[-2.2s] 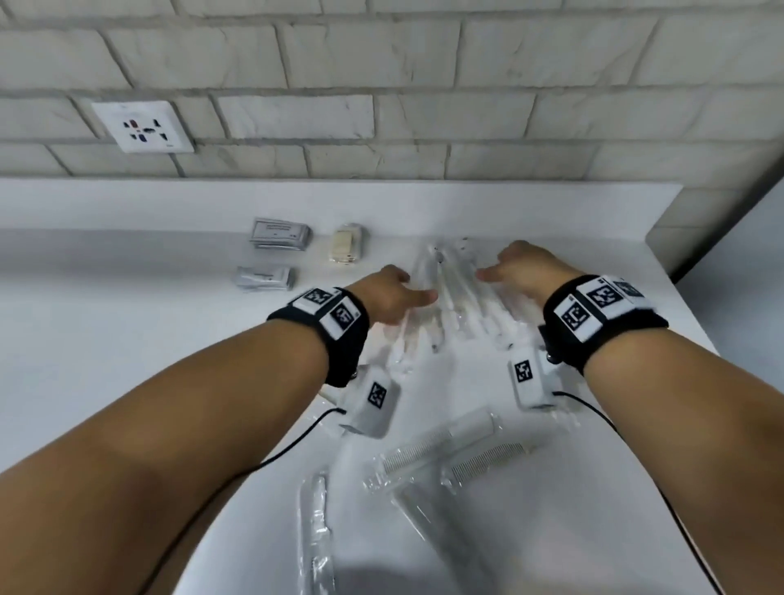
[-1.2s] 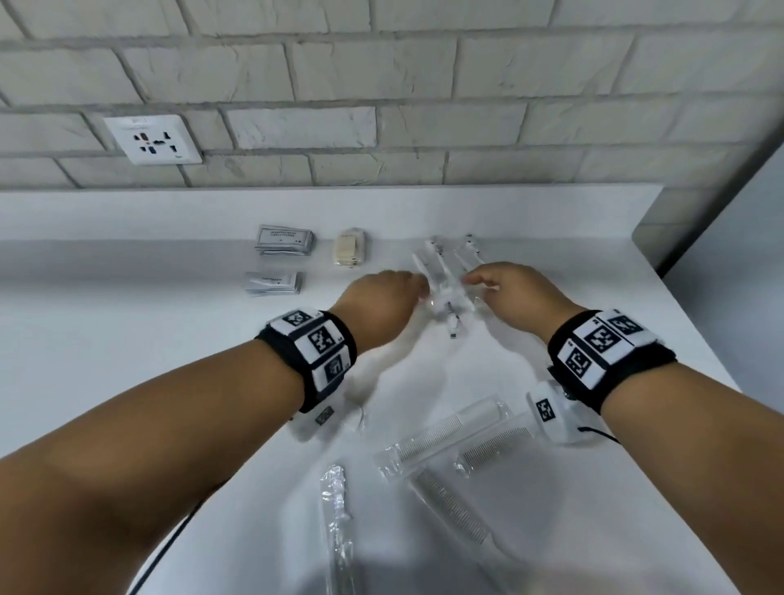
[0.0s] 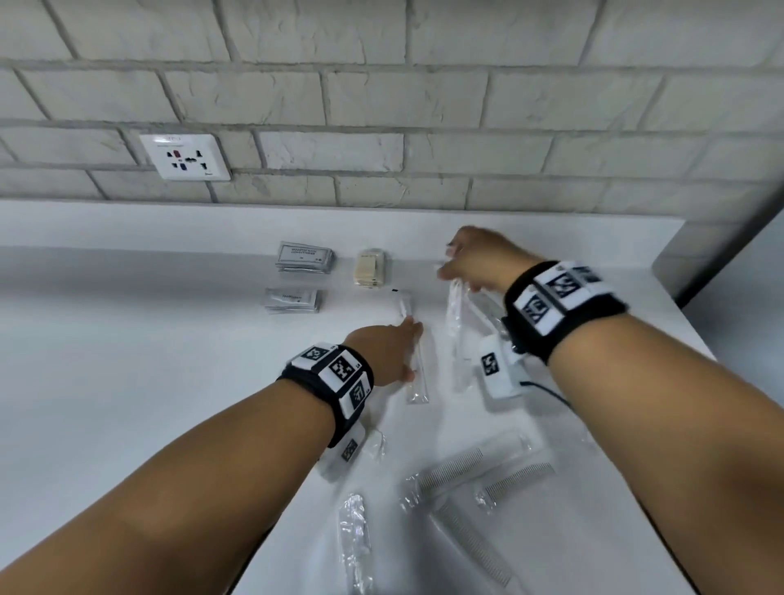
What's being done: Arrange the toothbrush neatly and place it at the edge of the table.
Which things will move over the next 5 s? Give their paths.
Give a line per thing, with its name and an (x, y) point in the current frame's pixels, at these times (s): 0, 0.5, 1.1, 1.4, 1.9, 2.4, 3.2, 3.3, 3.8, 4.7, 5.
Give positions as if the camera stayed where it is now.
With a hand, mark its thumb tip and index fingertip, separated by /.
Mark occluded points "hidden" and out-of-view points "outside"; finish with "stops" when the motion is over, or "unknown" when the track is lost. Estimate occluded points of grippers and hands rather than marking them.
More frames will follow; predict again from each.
wrapped white toothbrush: (413, 347) (410, 346) (402, 298) (403, 293) stops
wrapped white toothbrush: (456, 325) (433, 341) (419, 301) (416, 296) (420, 290) stops
wrapped white toothbrush: (480, 314) (480, 314) (480, 314) (480, 314) (472, 285) (471, 300) (445, 299) stops
wrapped white toothbrush: hidden (500, 305) (500, 305) (500, 305) hidden hidden (493, 299) (496, 306) (487, 338) (477, 325) (467, 313)
left hand: (409, 372)/(413, 329) (408, 355)/(415, 305) (407, 349)/(402, 299) (406, 340)/(405, 291) (406, 340)/(422, 295) (410, 337)/(415, 294) (437, 355)/(447, 304) (441, 358)/(451, 310) (432, 360)/(438, 313) (432, 359)/(438, 312) (432, 356)/(436, 306)
right hand: (443, 269)/(453, 250) (443, 350)/(441, 319) (429, 351)/(423, 309) (416, 339)/(417, 299) (501, 312)/(496, 297) (495, 307)/(481, 291) (512, 319)/(512, 306) (520, 320)/(517, 317) (510, 336)/(501, 332) (466, 331)/(486, 330) (475, 310)/(468, 287)

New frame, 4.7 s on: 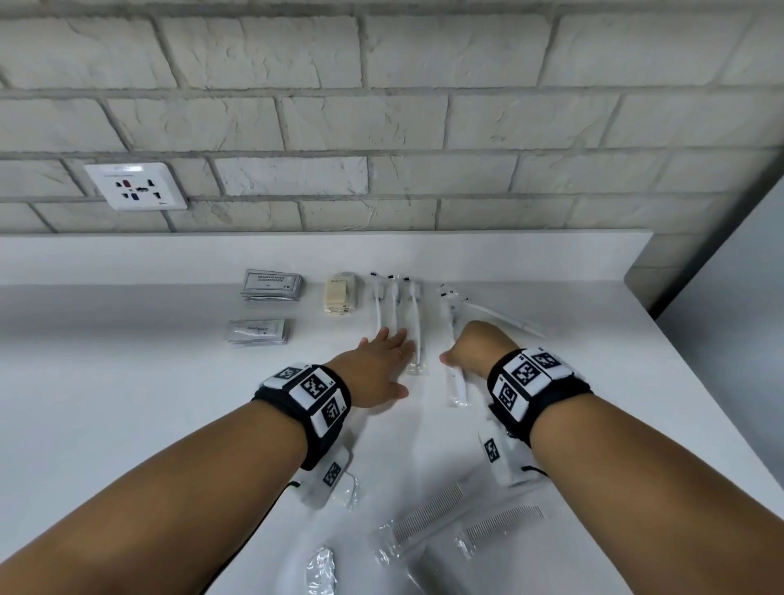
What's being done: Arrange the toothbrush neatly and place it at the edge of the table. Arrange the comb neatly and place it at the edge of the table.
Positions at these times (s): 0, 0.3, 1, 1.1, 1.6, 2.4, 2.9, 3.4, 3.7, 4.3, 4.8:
wrapped white toothbrush: (453, 350) (443, 337) (434, 322) stops
wrapped white toothbrush: (496, 315) (496, 315) (484, 311) (487, 314) (482, 328) (453, 325) (454, 311) stops
comb in clear wrapper: (437, 514) (437, 514) (437, 514) (437, 514) (437, 514) (437, 514) (437, 514) (417, 525) (425, 496) (501, 519) (455, 580)
comb in clear wrapper: (510, 525) (510, 525) (510, 525) (510, 525) (510, 525) (510, 525) (510, 525) (495, 537) (486, 545) (526, 571) outside
comb in clear wrapper: (428, 574) (428, 574) (428, 574) (428, 574) (428, 574) (428, 574) (428, 574) (428, 574) (428, 574) (428, 574) outside
comb in clear wrapper: (321, 573) (321, 573) (321, 573) (321, 573) (321, 573) (321, 573) (321, 573) (321, 573) (321, 573) (382, 574) (389, 546)
comb in clear wrapper: (345, 488) (345, 488) (345, 488) (345, 488) (345, 488) (345, 488) (345, 488) (299, 541) outside outside outside
left hand: (407, 389)/(412, 338) (407, 386)/(409, 332) (405, 377)/(409, 335) (405, 376)/(410, 334) (407, 375)/(409, 333) (407, 373)/(410, 328) (317, 438)/(322, 399) (291, 513)/(278, 500) outside/(292, 590) outside/(349, 576) outside
right hand: (442, 356)/(463, 354) (450, 334)/(442, 310) (506, 333)/(520, 320) (511, 336)/(522, 324) (504, 323)/(493, 315) (458, 341)/(465, 339) (485, 434)/(474, 397) (457, 531)/(438, 502) (467, 516)/(445, 498) (507, 587)/(517, 537) outside

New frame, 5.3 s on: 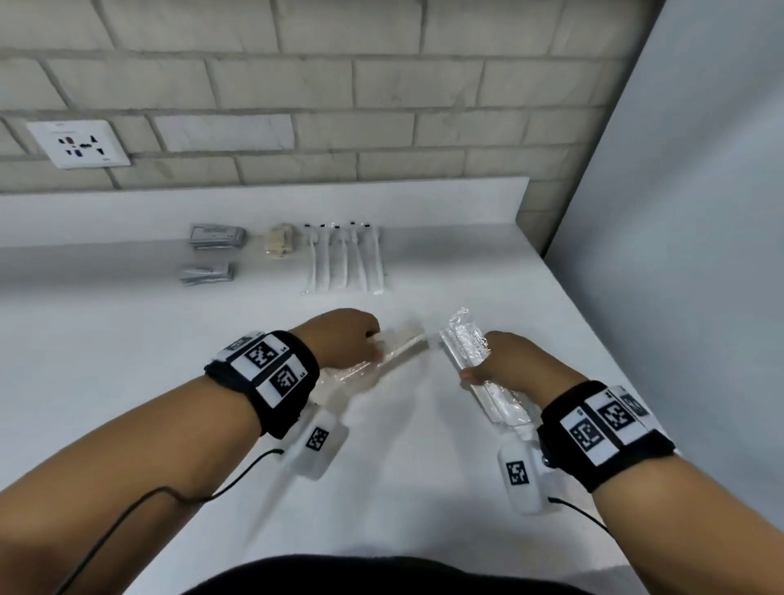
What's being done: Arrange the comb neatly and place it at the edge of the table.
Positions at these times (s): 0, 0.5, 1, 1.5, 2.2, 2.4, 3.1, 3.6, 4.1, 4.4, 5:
comb in clear wrapper: (480, 366) (509, 348) (509, 348) (509, 348) (509, 348) (509, 348) (513, 349) (517, 318) (461, 303) (459, 308) (476, 261)
comb in clear wrapper: (490, 385) (530, 344) stops
comb in clear wrapper: (478, 385) (503, 354) stops
comb in clear wrapper: (382, 353) (466, 292) (485, 255) (471, 264) (438, 254) (437, 252) (450, 254) (460, 243) stops
comb in clear wrapper: (377, 346) (465, 292) (449, 261) (437, 263) (414, 261) (416, 262) (424, 276) stops
left hand: (383, 348)/(365, 346) (467, 288)/(462, 292) (433, 251)/(438, 261) (445, 287)/(430, 258) (421, 278)/(406, 250) (423, 277)/(404, 251) (437, 263)/(431, 243) (441, 262)/(430, 250) (436, 264)/(430, 258) (432, 263)/(431, 261) (425, 254)/(422, 248)
right hand: (459, 379)/(476, 359) (473, 295)/(475, 293) (483, 253)/(486, 248) (475, 277)/(458, 254) (443, 272)/(428, 248) (439, 274)/(426, 249) (482, 320)/(507, 311) (508, 303)/(494, 302) (464, 284)/(471, 276) (473, 314)/(467, 294) (481, 266)/(488, 259)

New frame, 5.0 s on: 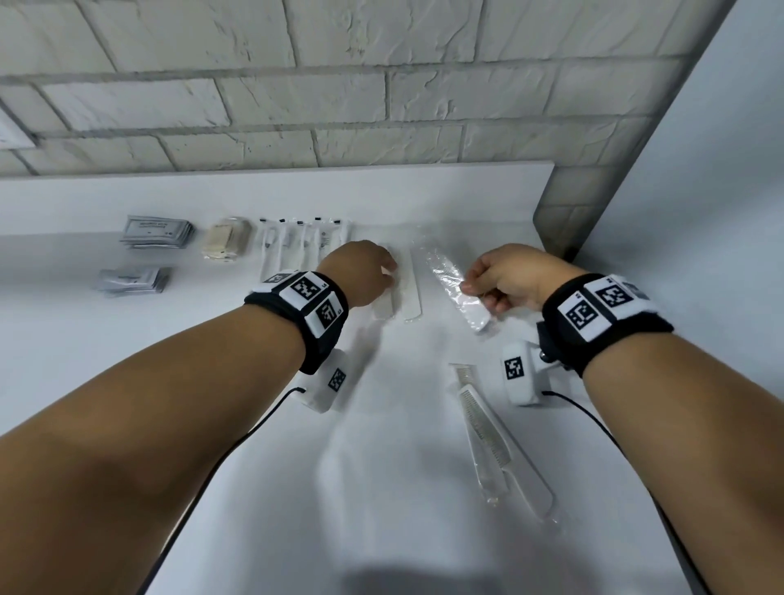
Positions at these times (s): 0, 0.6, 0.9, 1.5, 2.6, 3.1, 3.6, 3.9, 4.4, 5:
comb in clear wrapper: (457, 288) (443, 286) (438, 284) (435, 283) (440, 272) (444, 278) (450, 273) stops
comb in clear wrapper: (507, 451) (507, 451) (507, 451) (515, 453) (469, 281) (467, 284) (467, 282) stops
comb in clear wrapper: (479, 436) (479, 436) (479, 436) (479, 436) (479, 436) (479, 436) (501, 394) (512, 371) (529, 338) (502, 285)
comb in clear wrapper: (383, 301) hidden hidden hidden (383, 254) stops
left hand: (391, 273)/(392, 262) (417, 294)/(410, 277) (417, 295)/(412, 277) (427, 282)/(420, 274) (443, 298)/(439, 271) (444, 299)/(438, 266) (442, 299)/(434, 277) (441, 299)/(432, 281) (460, 291)/(455, 272) (474, 302)/(465, 283)
right hand: (464, 295)/(472, 288) (440, 298)/(437, 277) (435, 290)/(430, 265) (475, 424)/(479, 374) (478, 305)/(470, 282) (473, 299)/(471, 277) (470, 397)/(446, 368) (479, 370)/(454, 342) (534, 337)/(510, 309) (501, 289)/(484, 266)

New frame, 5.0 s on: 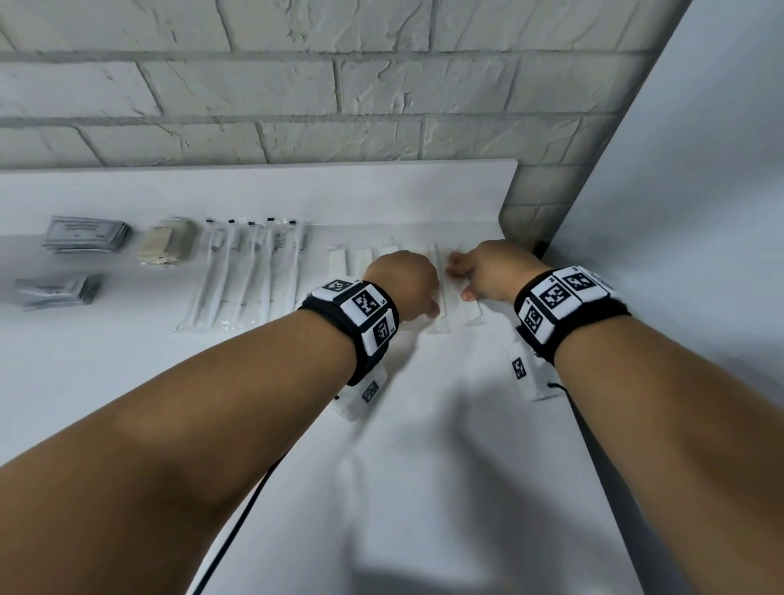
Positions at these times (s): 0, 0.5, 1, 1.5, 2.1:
comb in clear wrapper: (393, 248) (396, 266) (398, 284) (370, 286) (397, 285)
comb in clear wrapper: (435, 288) (434, 288) (431, 289) (403, 287) (430, 288)
comb in clear wrapper: (466, 290) (466, 289) (453, 305) (439, 323) (461, 286)
comb in clear wrapper: (337, 264) (337, 264) (337, 264) (337, 275) (338, 289)
left hand: (436, 308)/(427, 288) (426, 294)/(424, 257) (405, 307)/(400, 280) (369, 296)/(368, 266) (335, 303)/(335, 287)
right hand: (464, 294)/(447, 269) (465, 286)/(448, 258) (438, 303)/(423, 285) (420, 305)/(407, 296) (474, 300)/(462, 274)

